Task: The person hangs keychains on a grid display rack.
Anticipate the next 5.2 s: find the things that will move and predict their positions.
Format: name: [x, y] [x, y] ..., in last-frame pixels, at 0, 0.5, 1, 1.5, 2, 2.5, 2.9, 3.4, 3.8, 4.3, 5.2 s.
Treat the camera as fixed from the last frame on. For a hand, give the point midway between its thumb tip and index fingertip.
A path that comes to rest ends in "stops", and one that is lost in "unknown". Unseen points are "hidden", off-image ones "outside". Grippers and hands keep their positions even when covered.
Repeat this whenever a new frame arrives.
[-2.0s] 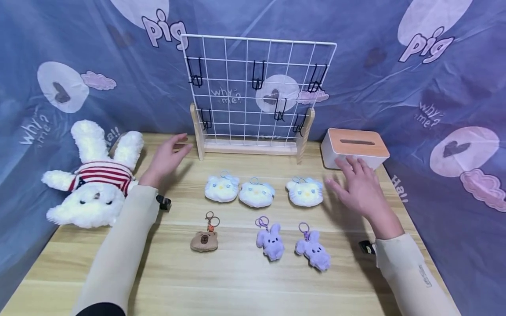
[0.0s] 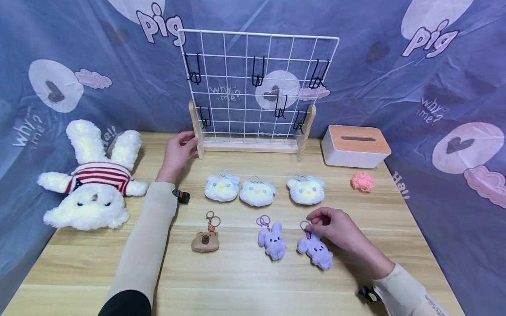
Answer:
purple plush bunny keychain: [317, 251] [317, 251] [317, 251] [316, 249] [315, 249] [313, 248] [310, 240] [309, 228] [308, 213] [308, 200] [303, 178]
right hand: [313, 226] [312, 229] [312, 229] [312, 227] [315, 224] [318, 219] [321, 215] [323, 205] [323, 199] [321, 185] [317, 157]

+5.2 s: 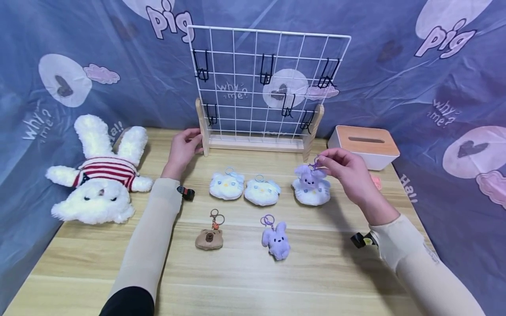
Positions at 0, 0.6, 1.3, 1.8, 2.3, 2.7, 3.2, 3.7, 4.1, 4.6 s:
purple plush bunny keychain: [310, 178] [307, 165] [303, 153] [303, 152] [302, 149] stops
right hand: [325, 158] [322, 146] [317, 133] [316, 131] [317, 131] [317, 129] [317, 127] [318, 128] [319, 129] [322, 131]

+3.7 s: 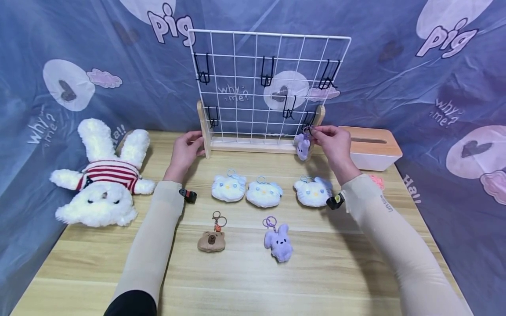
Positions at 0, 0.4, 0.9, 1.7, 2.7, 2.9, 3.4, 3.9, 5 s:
right hand: [319, 129] [320, 130] [323, 132] [320, 151] [293, 189] [290, 196] [281, 214] [278, 220] [276, 222]

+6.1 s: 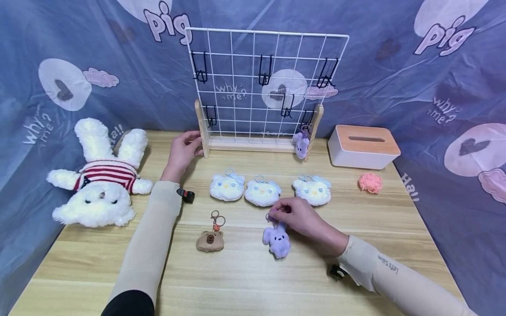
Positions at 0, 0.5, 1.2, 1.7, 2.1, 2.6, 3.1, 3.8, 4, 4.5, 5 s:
purple plush bunny keychain: [277, 241] [275, 242] [270, 233] [268, 218] [271, 207] [277, 188] [286, 167] [288, 149] [288, 146] [287, 139] [284, 135]
right hand: [275, 217] [275, 216] [277, 212] [279, 205] [282, 193] [289, 171] [298, 147] [302, 127] [302, 123] [301, 116] [298, 114]

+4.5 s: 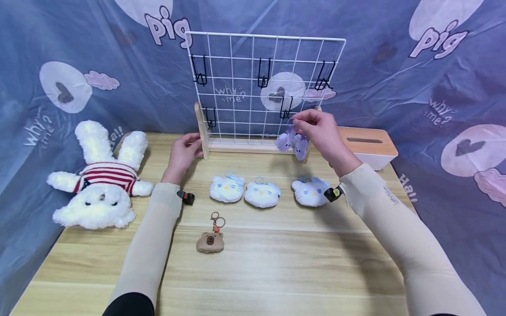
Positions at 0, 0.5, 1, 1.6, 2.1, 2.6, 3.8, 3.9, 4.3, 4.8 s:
purple plush bunny keychain: [285, 140] [283, 137] [282, 134] [280, 132] stops
right hand: [299, 118] [296, 116] [294, 113] [294, 112] [295, 113] [296, 115] [288, 134] [283, 137] [260, 161] [236, 189]

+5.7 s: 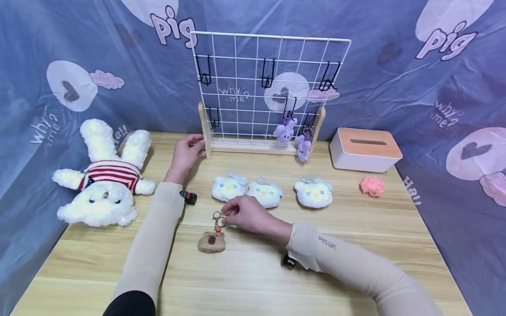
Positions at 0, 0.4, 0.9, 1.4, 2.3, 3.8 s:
brown plush capybara keychain: [212, 242] [212, 242] [212, 242] [212, 240] [215, 235] [218, 207]
right hand: [225, 220] [225, 225] [227, 227] [227, 223] [222, 213] [216, 192]

